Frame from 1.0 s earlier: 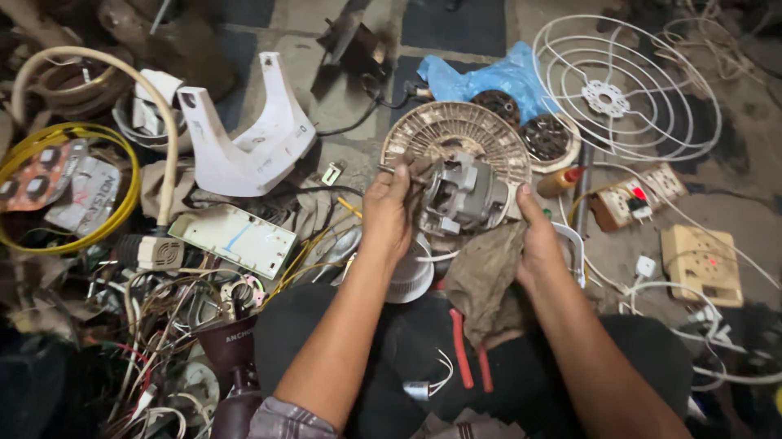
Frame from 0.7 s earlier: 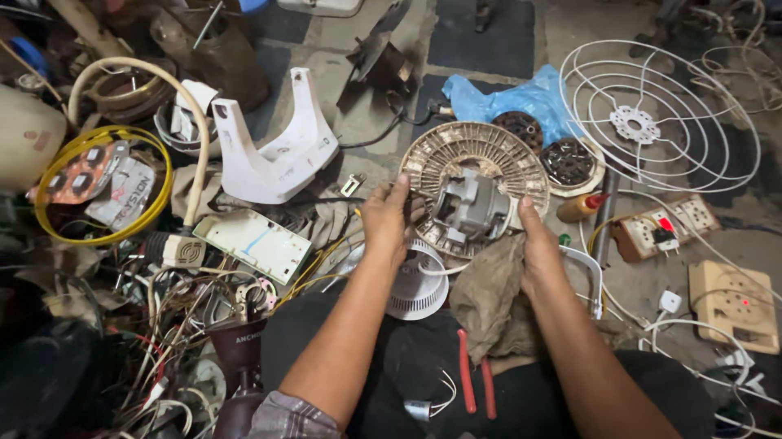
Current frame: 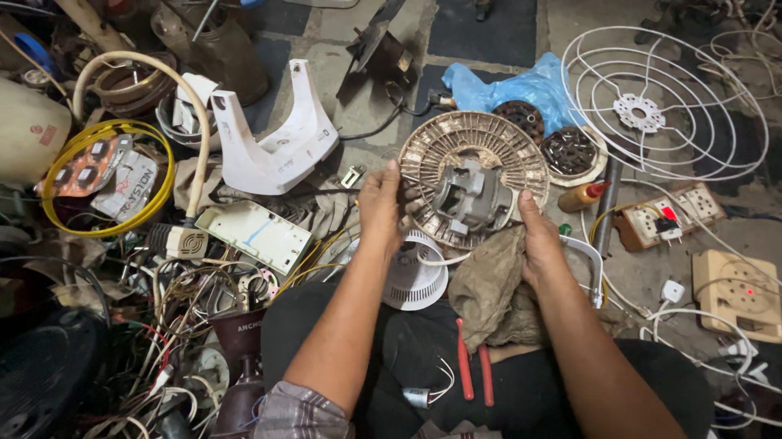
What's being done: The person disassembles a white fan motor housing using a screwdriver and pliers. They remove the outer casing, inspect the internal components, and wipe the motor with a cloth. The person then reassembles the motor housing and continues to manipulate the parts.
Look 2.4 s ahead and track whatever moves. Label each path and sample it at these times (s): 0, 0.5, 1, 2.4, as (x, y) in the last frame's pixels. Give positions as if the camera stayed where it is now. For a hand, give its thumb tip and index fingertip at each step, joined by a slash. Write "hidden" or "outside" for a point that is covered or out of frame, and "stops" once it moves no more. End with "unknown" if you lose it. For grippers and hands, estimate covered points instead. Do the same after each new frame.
left hand: (392, 164)/(394, 176) (398, 168)/(399, 173) (393, 164)/(391, 176) (438, 190)/(436, 187)

